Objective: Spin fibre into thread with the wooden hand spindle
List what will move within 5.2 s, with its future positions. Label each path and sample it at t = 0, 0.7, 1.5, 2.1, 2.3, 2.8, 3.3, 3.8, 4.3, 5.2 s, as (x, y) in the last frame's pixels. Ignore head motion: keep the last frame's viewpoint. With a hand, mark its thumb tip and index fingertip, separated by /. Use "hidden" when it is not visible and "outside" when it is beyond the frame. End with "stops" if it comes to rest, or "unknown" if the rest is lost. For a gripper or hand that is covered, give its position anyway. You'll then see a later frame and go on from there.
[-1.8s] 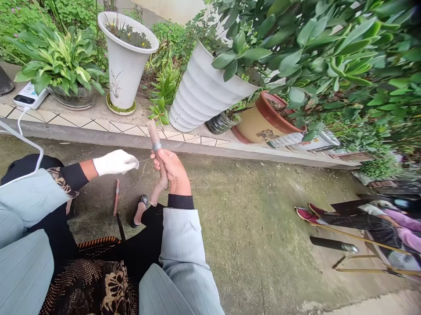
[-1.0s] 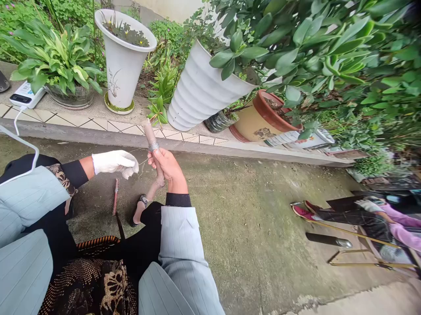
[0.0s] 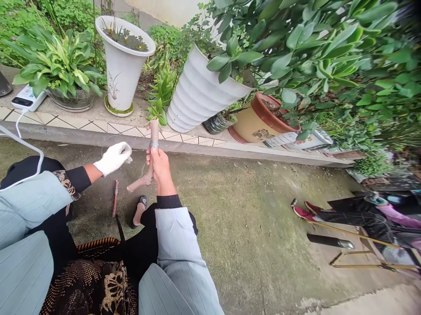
bent wooden stick wound with grey thread: (153, 157) (158, 164) (139, 187) (160, 158) (156, 169) (160, 165) (148, 180) (143, 165) (151, 162) (147, 161)
left hand: (131, 154)/(131, 155) (129, 162)/(127, 161) (127, 166)/(126, 166) (133, 172)/(132, 175) (128, 173)/(126, 176) (132, 166)/(132, 169) (129, 177)/(127, 181) (135, 163)/(135, 167) (135, 167)/(136, 164) (134, 160)/(135, 162)
right hand: (151, 144)/(150, 150) (152, 156)/(153, 159) (141, 192)/(141, 192) (153, 155)/(154, 147) (150, 170)/(152, 169) (150, 163)/(148, 163) (145, 184)/(146, 184) (137, 162)/(134, 158) (145, 153)/(143, 155) (145, 151)/(143, 150)

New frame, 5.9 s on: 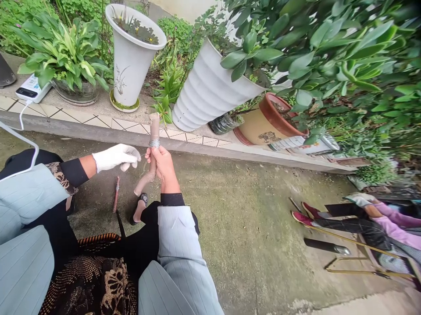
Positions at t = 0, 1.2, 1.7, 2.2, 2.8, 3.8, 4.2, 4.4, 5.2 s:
bent wooden stick wound with grey thread: (154, 157) (158, 154) (153, 156) (159, 156) (161, 155) (142, 178) (155, 159) (152, 158) (142, 172)
small reddish wooden spindle: (116, 194) (116, 194) (116, 194) (116, 194) (116, 194) (116, 194) (116, 194) (116, 194) (100, 205)
left hand: (139, 161)/(141, 160) (133, 152)/(136, 151) (133, 157)/(131, 158) (135, 156)/(136, 156) (134, 149)/(135, 151) (133, 159)/(133, 161) (138, 163)/(138, 166) (133, 167)/(131, 170) (121, 183)/(117, 186)
right hand: (152, 147)/(150, 150) (160, 143)/(156, 146) (154, 143)/(152, 149) (162, 144)/(157, 147) (163, 144)/(158, 145) (137, 185)/(136, 183) (150, 161)/(147, 156) (148, 163)/(149, 160) (137, 178)/(137, 175)

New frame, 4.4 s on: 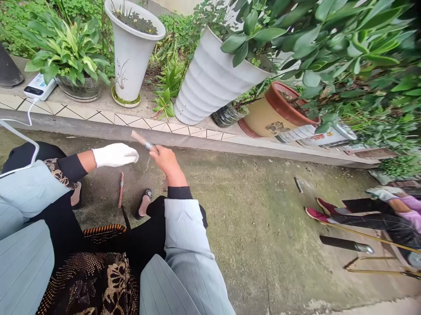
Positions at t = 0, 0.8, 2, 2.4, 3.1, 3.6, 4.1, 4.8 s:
bent wooden stick wound with grey thread: (155, 151) (145, 164) (156, 160) (146, 164) (154, 154) (159, 160) (158, 153) (160, 154)
small reddish wooden spindle: (121, 190) (105, 199) (111, 191) (119, 184) (114, 189) (114, 178) stops
left hand: (136, 158)/(134, 161) (125, 173)/(121, 177) (127, 163)/(126, 168) (127, 173)/(124, 176) (129, 175)/(126, 178) (128, 162)/(127, 165) (132, 175)/(127, 178) (129, 172)/(126, 174)
right hand: (151, 154)/(152, 153) (141, 170)/(141, 168) (147, 163)/(143, 159) (143, 171)/(143, 168) (149, 155)/(149, 153) (151, 158)/(147, 152) (151, 153)/(151, 151) (155, 156)/(154, 153)

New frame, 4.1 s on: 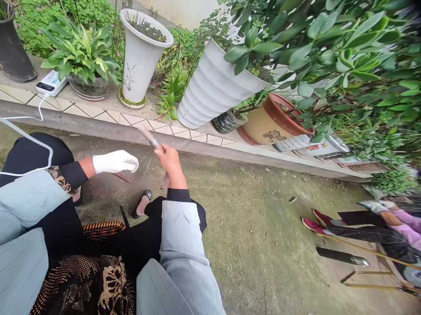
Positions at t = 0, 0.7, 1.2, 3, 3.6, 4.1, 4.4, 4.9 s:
bent wooden stick wound with grey thread: (161, 151) (164, 153) (144, 176) (166, 159) (141, 179) (157, 157) (144, 179) (161, 153)
small reddish wooden spindle: (120, 177) (119, 175) (111, 171) (120, 176) (108, 184) (115, 181) (110, 179) (117, 178)
left hand: (137, 170)/(131, 173) (134, 167)/(130, 169) (132, 159)/(129, 162) (136, 165)/(135, 169) (130, 158)/(128, 163) (134, 167)/(132, 171) (131, 161)/(130, 164) (135, 167)/(133, 171)
right hand: (155, 151)/(154, 149) (159, 154)/(158, 151) (143, 181)/(137, 176) (159, 156)/(155, 155) (141, 186)/(139, 185) (154, 161)/(154, 159) (144, 185)/(141, 184) (156, 154)/(157, 154)

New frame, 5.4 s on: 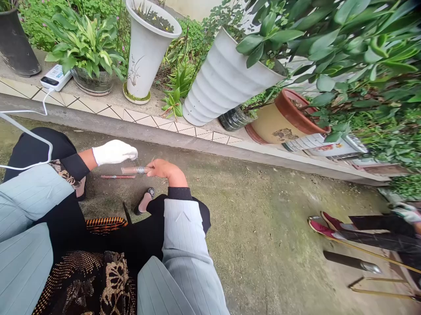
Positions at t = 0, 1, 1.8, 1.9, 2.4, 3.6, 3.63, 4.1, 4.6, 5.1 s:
bent wooden stick wound with grey thread: (148, 170) (143, 179) (143, 176) (142, 176) (161, 151) (142, 179) (142, 178) (155, 158) (155, 158) (144, 178)
left hand: (134, 157)/(133, 159) (134, 158)/(132, 160) (135, 160)/(133, 163) stops
right hand: (149, 176)/(146, 174) (145, 184)/(143, 184) (146, 181)/(142, 181) (146, 183)/(140, 181) (158, 156)/(157, 154) (147, 185)/(141, 182) (147, 186)/(140, 182) (154, 163)/(153, 162) (153, 163)/(147, 158) (148, 184)/(143, 184)

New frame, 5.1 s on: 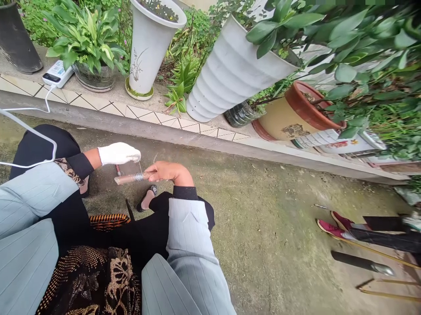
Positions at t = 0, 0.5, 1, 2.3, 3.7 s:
bent wooden stick wound with grey thread: (147, 176) (169, 145) (153, 164) (154, 163) (165, 147)
right hand: (151, 182)/(146, 181) (163, 149)/(160, 146) (154, 170)/(145, 163) (155, 168)/(152, 166) (161, 150)/(160, 149)

